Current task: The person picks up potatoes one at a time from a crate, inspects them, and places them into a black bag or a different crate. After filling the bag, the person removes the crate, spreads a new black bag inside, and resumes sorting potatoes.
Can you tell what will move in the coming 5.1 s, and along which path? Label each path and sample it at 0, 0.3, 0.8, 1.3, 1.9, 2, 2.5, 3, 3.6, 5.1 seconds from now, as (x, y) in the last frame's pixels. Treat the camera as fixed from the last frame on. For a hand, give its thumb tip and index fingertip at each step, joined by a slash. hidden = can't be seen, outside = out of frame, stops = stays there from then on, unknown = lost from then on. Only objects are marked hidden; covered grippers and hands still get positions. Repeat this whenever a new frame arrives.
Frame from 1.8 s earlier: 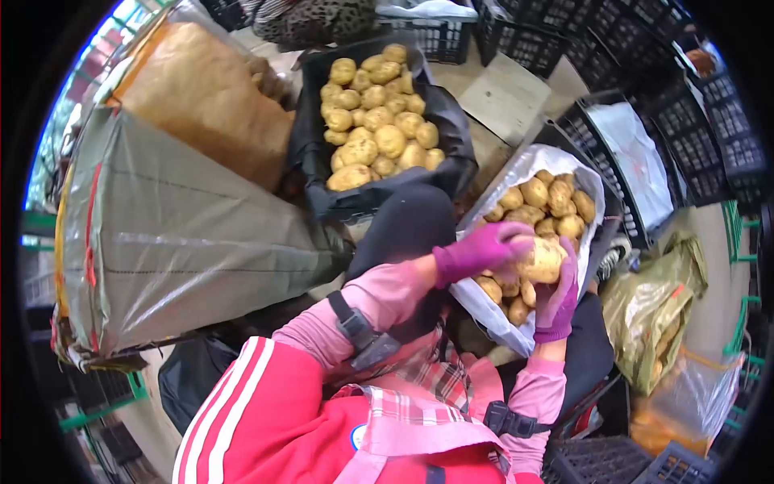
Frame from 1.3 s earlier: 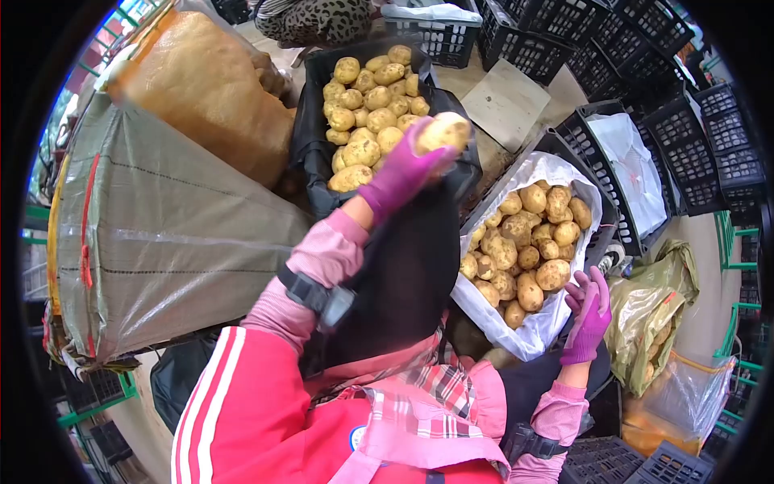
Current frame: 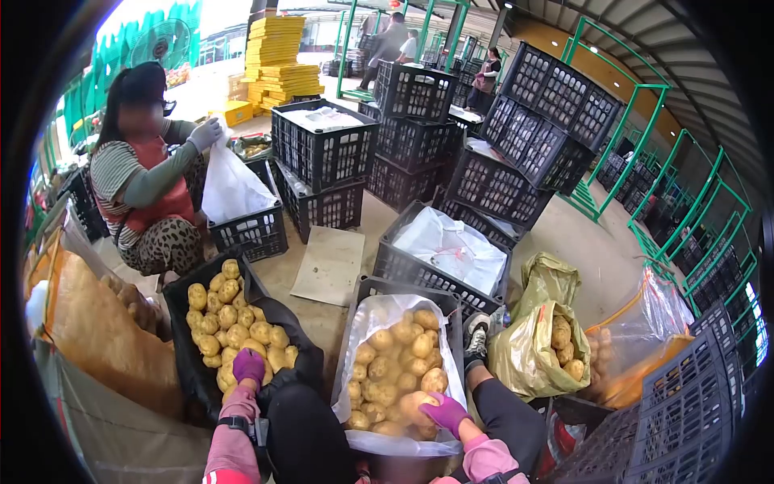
very large blotchy potato: (420, 408) (414, 410) (402, 400) (396, 400) (545, 387) (553, 392) (630, 360) hidden hidden hidden
left hand: (257, 354)/(252, 355) (254, 334)/(248, 326) (392, 390)/(381, 369) (368, 375)/(379, 371) (388, 385)/(390, 379) (390, 386)/(390, 380) (382, 391)/(383, 388) (382, 393)/(383, 389) (377, 386)/(378, 381) (391, 468)/(382, 430)
right hand: (419, 408)/(428, 396) (447, 407)/(428, 397) (429, 409)/(420, 388) (409, 417)/(412, 389) (565, 408)/(543, 381) (574, 413)/(553, 385) (639, 379)/(627, 354) (549, 323)/(540, 311) (409, 371)/(416, 357) (401, 473)/(403, 434)

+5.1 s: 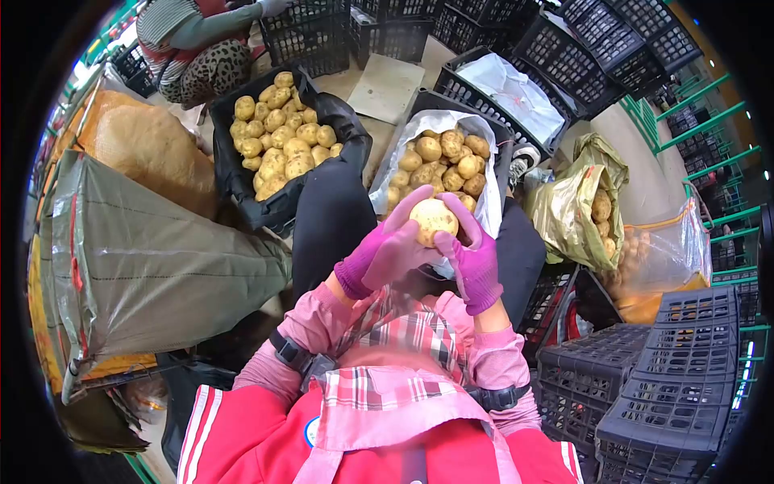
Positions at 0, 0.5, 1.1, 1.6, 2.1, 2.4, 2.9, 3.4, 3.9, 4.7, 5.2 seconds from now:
round yellow potato: (433, 223) (430, 222) (320, 141) (311, 137) hidden hidden hidden hidden hidden hidden hidden
muddy oval potato: hidden hidden hidden (444, 190) (432, 172) (424, 185) (425, 205) (431, 208) (427, 211) (415, 201) (420, 195)
left hand: (428, 235)/(426, 192) (428, 229)/(430, 193) (325, 140)/(318, 132) (327, 140)/(324, 127) (415, 156)/(416, 157) (427, 184)/(427, 166) (424, 192)/(427, 196) (437, 228)/(439, 184) (438, 211)/(435, 195) (425, 190)/(425, 199) (422, 193)/(421, 179)
right hand: (441, 231)/(448, 199) (456, 221)/(457, 210) (420, 250)/(421, 239) (430, 191)/(445, 177) (436, 183)/(437, 159) (423, 198)/(447, 171) (419, 200)/(438, 181) (448, 194)/(449, 200) (435, 198)/(431, 212) (431, 204)/(437, 204) (432, 220)/(433, 221)

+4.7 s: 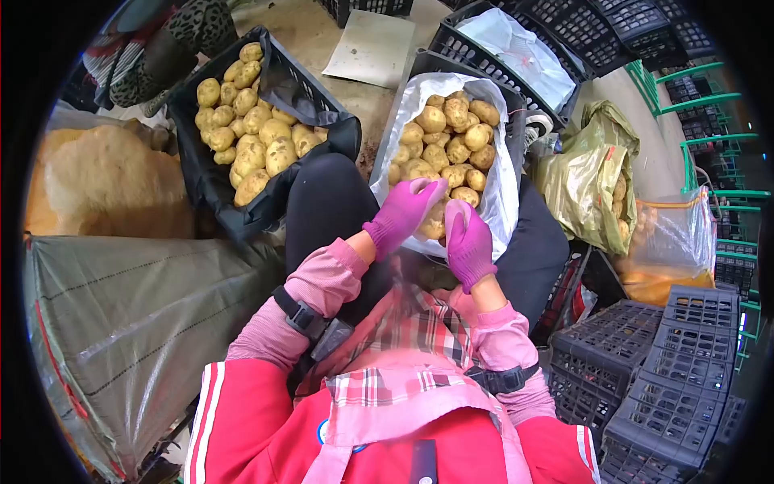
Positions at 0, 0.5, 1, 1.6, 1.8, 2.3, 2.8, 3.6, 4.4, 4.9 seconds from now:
muddy oval potato: (429, 201) (437, 198) (447, 195) (451, 191) (458, 193) (463, 197) (449, 197) (434, 194) (443, 190) (451, 198)
left hand: (442, 188)/(439, 195) (441, 196)/(438, 176) (434, 187)/(443, 176) (432, 176)/(453, 174) (435, 174)/(455, 167) (444, 184)/(459, 165) (426, 163)/(462, 184) (420, 174)/(425, 160) (450, 209)/(451, 158) (459, 229)/(463, 165)
right hand: (451, 209)/(455, 202) (452, 227)/(451, 222) (446, 189)/(462, 169) (447, 193)/(473, 166) (488, 183)/(486, 169) (490, 188)/(478, 179) (461, 200)/(464, 181) (425, 216)/(452, 179) (448, 207)/(465, 174) (460, 210)/(470, 185)

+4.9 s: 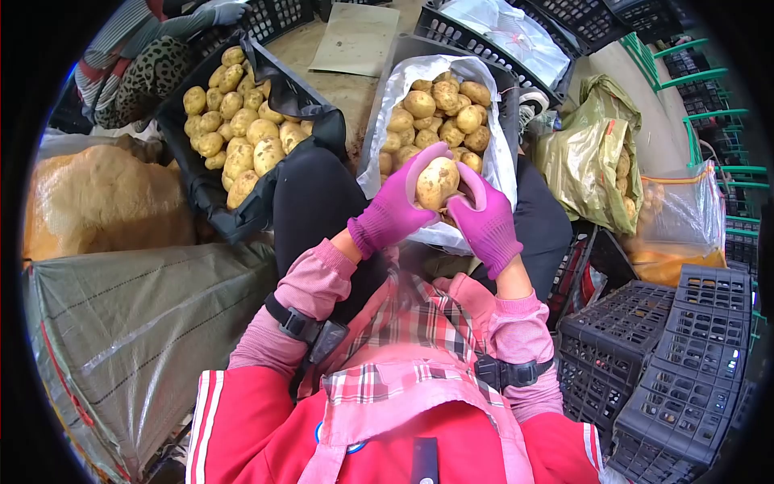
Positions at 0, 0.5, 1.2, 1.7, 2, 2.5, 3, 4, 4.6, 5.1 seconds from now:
muddy oval potato: (437, 183) (437, 185) (207, 162) (214, 165) stops
oval yellow potato: hidden hidden hidden (451, 164) (440, 150) (414, 147) (216, 187) stops
large round potato: hidden hidden hidden hidden hidden hidden hidden (422, 122) (238, 155) (288, 122)
left hand: (447, 215)/(446, 147) (441, 211)/(432, 146) (223, 159)/(209, 152) (422, 172)/(417, 152) (419, 160)/(402, 141) (408, 159)/(398, 118) (228, 184)/(222, 182) (423, 125)/(410, 108) (237, 150)/(230, 149) (310, 121)/(295, 103)
right hand: (448, 195)/(458, 167) (466, 171)/(457, 170) (452, 208)/(451, 197) (445, 172)/(439, 151) (444, 151)/(441, 137) (445, 160)/(450, 138) (430, 216)/(427, 200) (442, 126)/(438, 101) (305, 117)/(306, 79) (333, 87)/(339, 93)

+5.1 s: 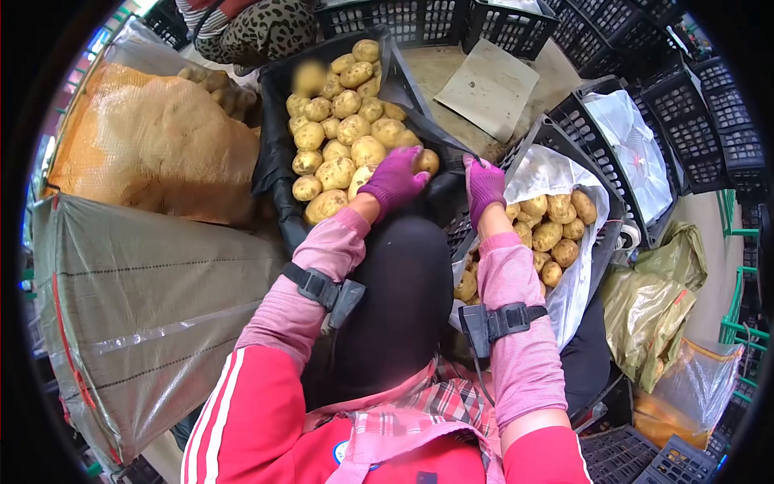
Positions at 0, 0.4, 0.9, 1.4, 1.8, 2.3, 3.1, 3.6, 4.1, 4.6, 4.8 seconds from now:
large round potato: (404, 163) (410, 147) (409, 144) (416, 156) stops
large yellow potato: hidden hidden (547, 208) (548, 226) (560, 303) (542, 305) (366, 135) (380, 111) (372, 94) (375, 85) (374, 84)
left hand: (428, 176)/(419, 146) (428, 164)/(414, 125) (433, 136)/(414, 113) (523, 218)/(521, 189) (549, 286)/(552, 265) (534, 292)/(551, 260) (363, 116)/(362, 115) (393, 126)/(378, 95) (386, 117)/(382, 82) (386, 109)/(391, 71) (388, 103)/(385, 69)
right hand: (467, 153)/(467, 159) (464, 153)/(464, 160) (535, 196)/(549, 189) (554, 230)/(545, 229) (564, 324)/(554, 287) (519, 314)/(574, 280) (518, 288)/(514, 278) (498, 283)/(499, 271) (495, 282)/(495, 271) (518, 273)/(525, 262) (525, 236)/(544, 217)

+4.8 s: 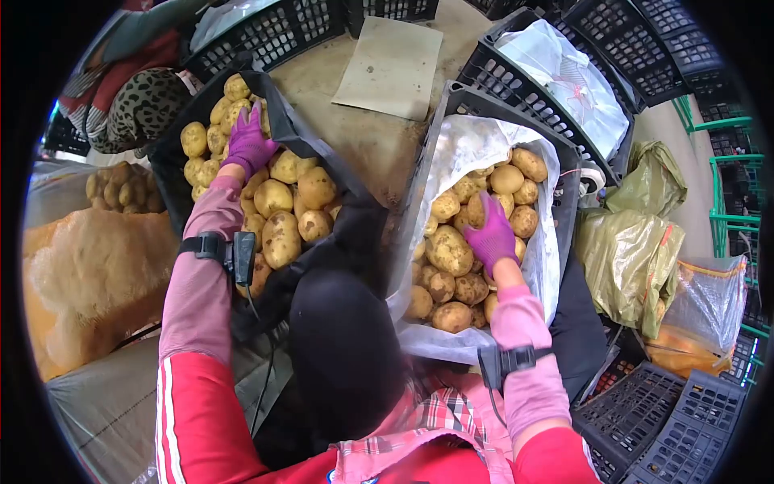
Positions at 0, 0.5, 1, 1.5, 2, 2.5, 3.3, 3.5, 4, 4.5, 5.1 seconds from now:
speckled oblong potato: (480, 211) (496, 283) (492, 346) (495, 339) (511, 340) (507, 344) (508, 346) (461, 345) (438, 358) (443, 360) (470, 345)
left hand: (276, 135)/(259, 100) (423, 243)/(418, 181) (476, 317)/(482, 283) (479, 303)/(481, 300) (487, 332)/(489, 290) (473, 326)/(495, 283) (485, 335)/(490, 275) (442, 288)/(481, 282) (465, 334)/(479, 308) (471, 337)/(488, 314) (460, 323)/(463, 275)
right hand: (469, 226)/(485, 196) (506, 295)/(502, 241) (501, 353)/(506, 288) (483, 333)/(506, 292) (508, 336)/(542, 293) (511, 335)/(542, 297) (516, 343)/(532, 310) (412, 379)/(407, 355) (423, 346)/(425, 314) (441, 355)/(453, 322) (447, 347)/(491, 300)

